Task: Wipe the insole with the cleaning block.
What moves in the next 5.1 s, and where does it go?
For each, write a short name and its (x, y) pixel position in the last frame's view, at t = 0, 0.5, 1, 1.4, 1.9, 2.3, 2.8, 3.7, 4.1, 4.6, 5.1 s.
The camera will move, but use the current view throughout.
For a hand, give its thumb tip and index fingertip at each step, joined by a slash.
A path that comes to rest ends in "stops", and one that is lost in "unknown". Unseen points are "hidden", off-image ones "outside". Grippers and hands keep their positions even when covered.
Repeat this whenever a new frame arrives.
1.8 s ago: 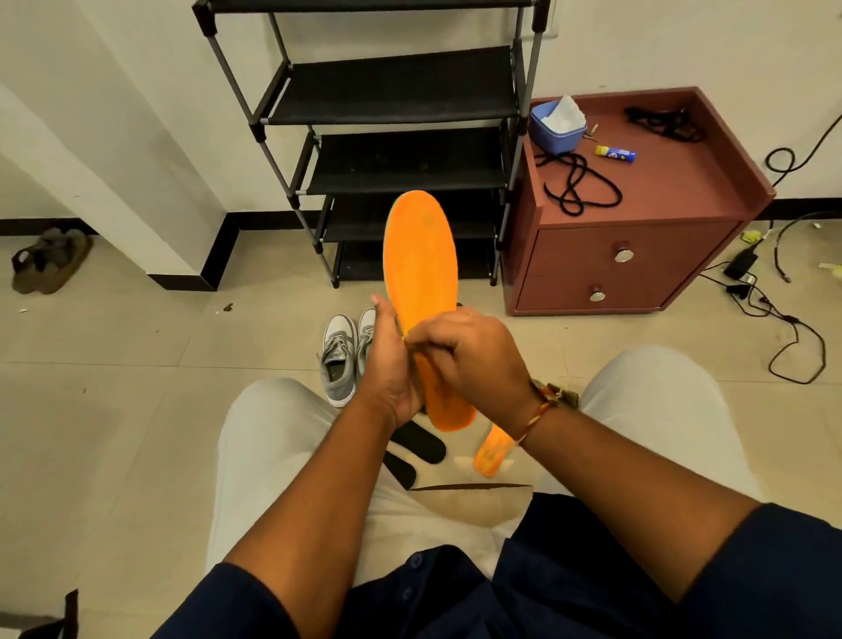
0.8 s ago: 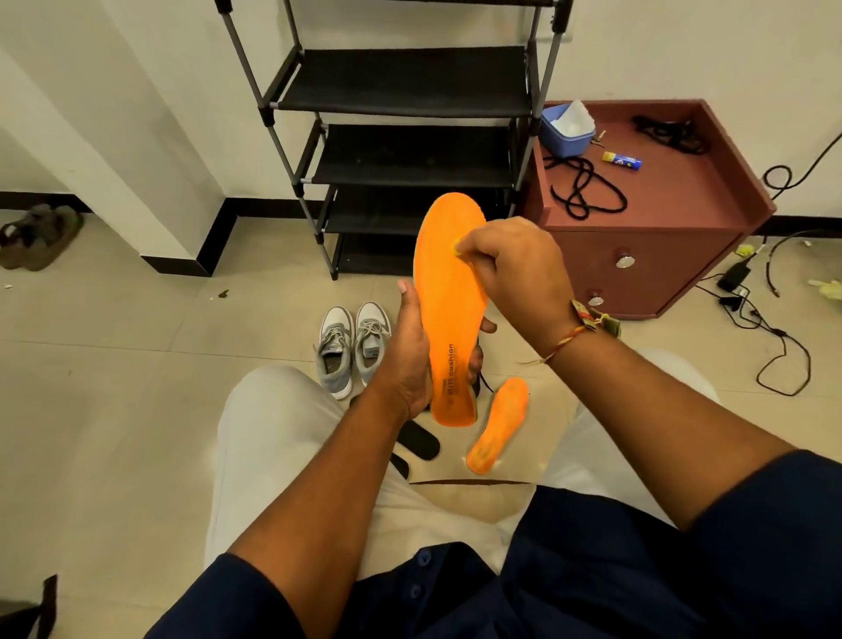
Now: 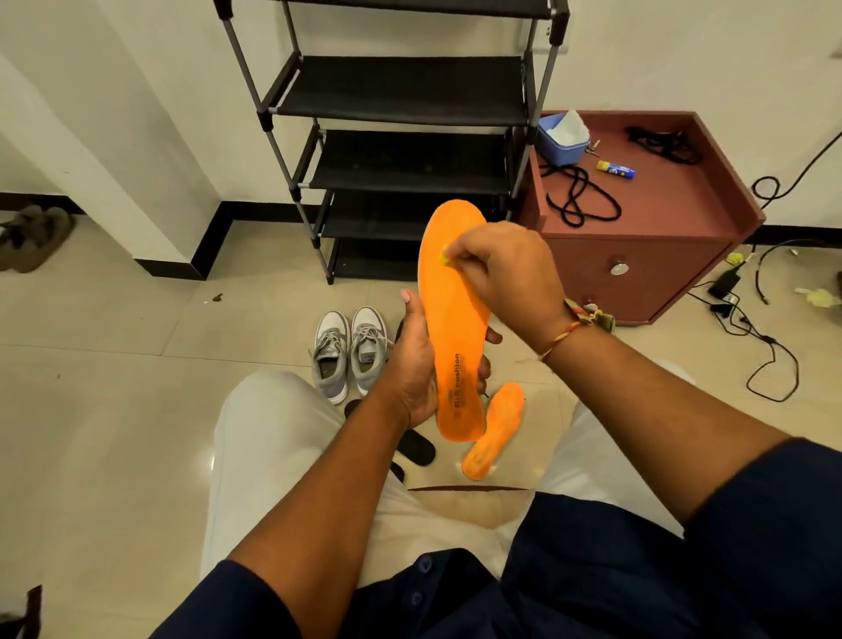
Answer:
orange insole: (455, 320) (449, 295) (443, 309) (446, 295) (464, 324) (451, 343) (442, 345) (444, 346) (439, 348) (444, 352) (424, 337)
small yellow cleaning block: (447, 258) (428, 326) (444, 269) (443, 306) (477, 242) (454, 261) (413, 311) (433, 243) (401, 313) (417, 294) (397, 337)
left hand: (405, 289)/(498, 323) (390, 284)/(475, 301) (403, 282)/(475, 314) (409, 282)/(475, 316) (448, 305)/(476, 322) (404, 280)/(456, 289) (391, 279)/(458, 294) (400, 278)/(454, 285) (381, 279)/(449, 291) (391, 282)/(454, 288) (362, 278)/(430, 282)
right hand: (459, 256)/(450, 255) (437, 323)/(432, 324) (453, 268)/(446, 263) (452, 307)/(447, 305) (480, 244)/(479, 236) (461, 263)/(455, 253) (428, 317)/(413, 311) (450, 248)/(440, 247) (415, 318)/(403, 321) (429, 296)/(423, 300) (410, 341)/(399, 344)

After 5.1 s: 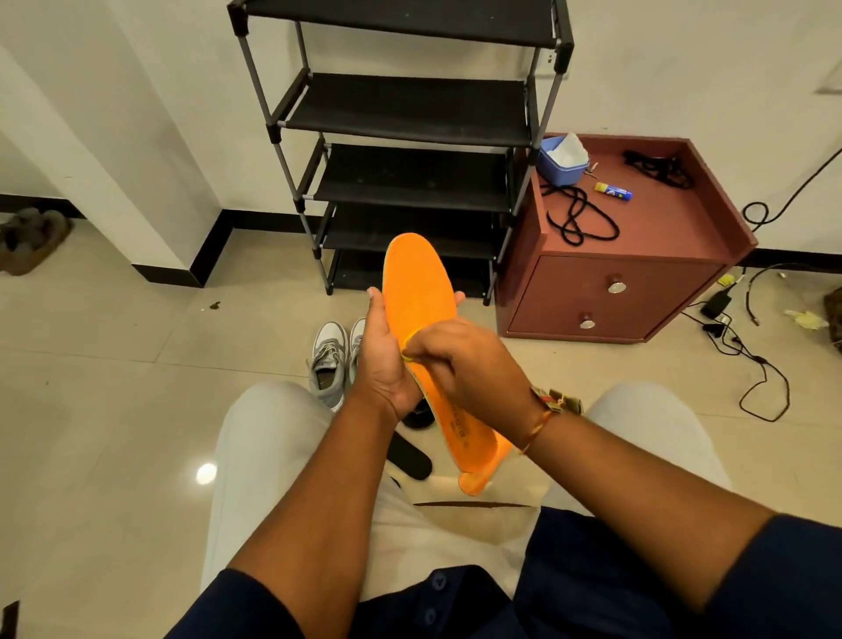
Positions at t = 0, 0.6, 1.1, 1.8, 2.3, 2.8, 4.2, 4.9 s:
orange insole: (432, 352) (441, 359) (443, 357) (443, 359) (440, 362) (445, 363) (443, 360) (444, 356)
small yellow cleaning block: (407, 352) (438, 254) (450, 282) (425, 277) (409, 315) (448, 287) (422, 299) (424, 319)
left hand: (372, 291)/(438, 297) (399, 290)/(462, 298) (409, 287)/(473, 299) (416, 292)/(473, 304) (400, 293)/(458, 304) (409, 294)/(466, 305) (404, 295)/(458, 302) (403, 293)/(459, 304)
right hand: (419, 355)/(408, 358) (446, 259)/(443, 262) (460, 292)/(455, 286) (436, 282)/(429, 280) (423, 319)/(411, 316) (454, 303)/(451, 295) (435, 300)/(425, 296) (434, 312)/(426, 315)

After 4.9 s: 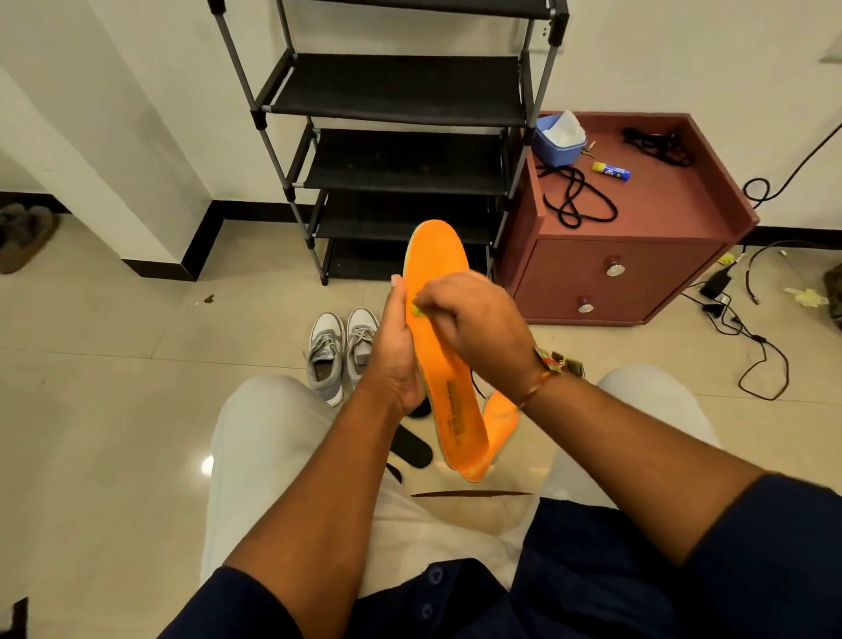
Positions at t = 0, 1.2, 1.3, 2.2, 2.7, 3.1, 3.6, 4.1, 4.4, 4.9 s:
orange insole: (439, 345) (440, 342) (439, 339) (440, 340) (405, 320) (418, 324) (380, 307) (397, 289) (420, 268) (391, 264)
small yellow cleaning block: (417, 308) (450, 224) (429, 244) (444, 260) (406, 358) (418, 292) (420, 365) (427, 347) (430, 326) (406, 352)
left hand: (396, 282)/(454, 291) (407, 274)/(447, 283) (402, 273)/(447, 277) (395, 278)/(444, 281) (343, 276)/(406, 271) (361, 278)/(426, 276) (311, 284)/(374, 265) (349, 280)/(412, 273) (395, 291)/(456, 296) (366, 285)/(439, 290)
right hand: (427, 301)/(419, 304) (458, 230)/(451, 225) (434, 254)/(429, 248) (450, 273)/(452, 276) (418, 367)/(409, 364) (425, 303)/(426, 300) (436, 367)/(424, 364) (432, 349)/(429, 341) (437, 320)/(431, 321) (422, 354)/(407, 355)

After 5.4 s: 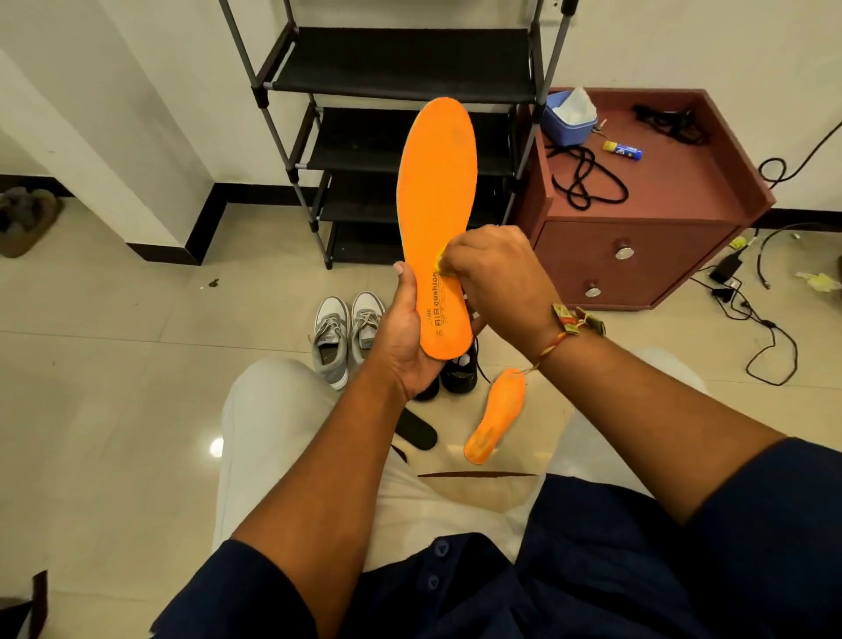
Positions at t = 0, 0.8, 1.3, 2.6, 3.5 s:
orange insole: (435, 229) (434, 243) (456, 264) (475, 258) (475, 270)
small yellow cleaning block: (442, 264) (429, 327) (453, 240) (508, 205) (480, 247)
left hand: (402, 266)/(452, 259) (398, 270)/(456, 271) (430, 271)/(469, 282) (441, 273)/(479, 275) (448, 277)/(479, 284)
right hand: (447, 272)/(448, 276) (440, 323)/(434, 330) (464, 239)/(458, 236) (513, 202)/(508, 194) (490, 252)/(485, 246)

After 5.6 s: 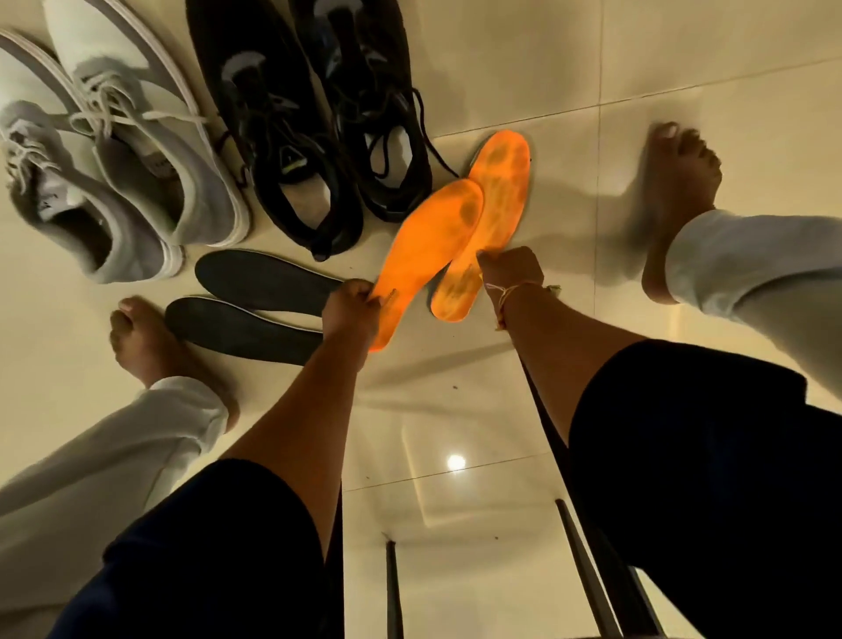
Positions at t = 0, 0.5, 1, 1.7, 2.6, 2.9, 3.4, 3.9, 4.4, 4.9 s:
orange insole: (420, 258) (432, 250) (432, 306) stops
orange insole: (488, 227) (516, 234) (582, 130) hidden hidden hidden hidden hidden hidden hidden
left hand: (380, 294)/(376, 295) (391, 301)/(376, 289) (362, 357)/(445, 357) unknown
right hand: (477, 246)/(498, 261) (522, 246)/(532, 264) unknown

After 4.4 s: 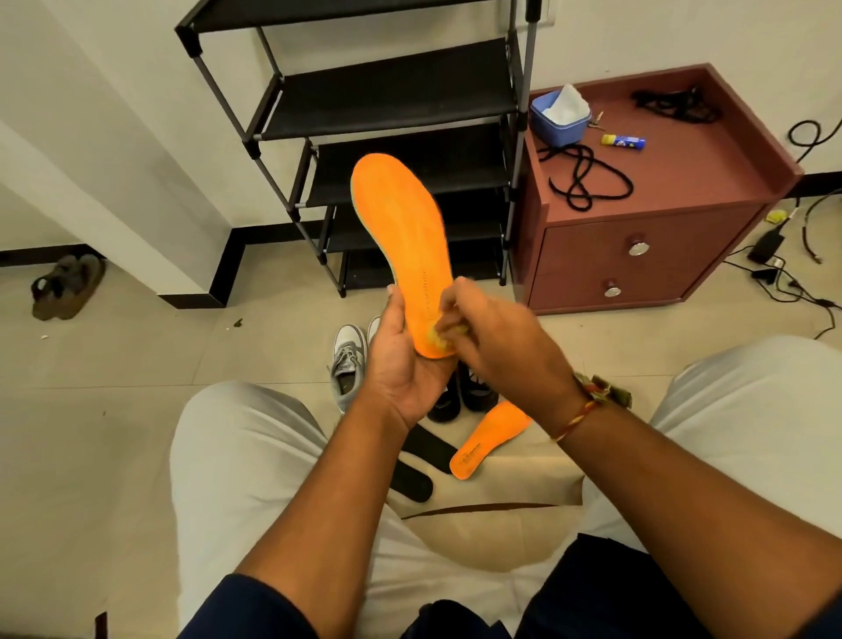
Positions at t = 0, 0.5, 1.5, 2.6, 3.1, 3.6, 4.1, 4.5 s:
orange insole: (414, 254) (447, 238) (430, 244) (430, 253) (431, 248) (460, 272) (418, 256) (460, 271)
small yellow cleaning block: (439, 337) (458, 318) (437, 342) (432, 342) (431, 348) (481, 288) (432, 339) (462, 312)
left hand: (395, 291)/(453, 289) (418, 298)/(469, 297) (395, 292)/(450, 298) (397, 295)/(440, 297) (404, 294)/(440, 295) (433, 305)/(465, 303) (394, 293)/(423, 289) (437, 308)/(465, 310)
right hand: (446, 331)/(444, 304) (459, 303)/(463, 286) (435, 338)/(439, 321) (439, 336)/(439, 333) (438, 341)/(436, 339) (492, 289)/(490, 286) (439, 338)/(441, 344) (471, 303)/(469, 299)

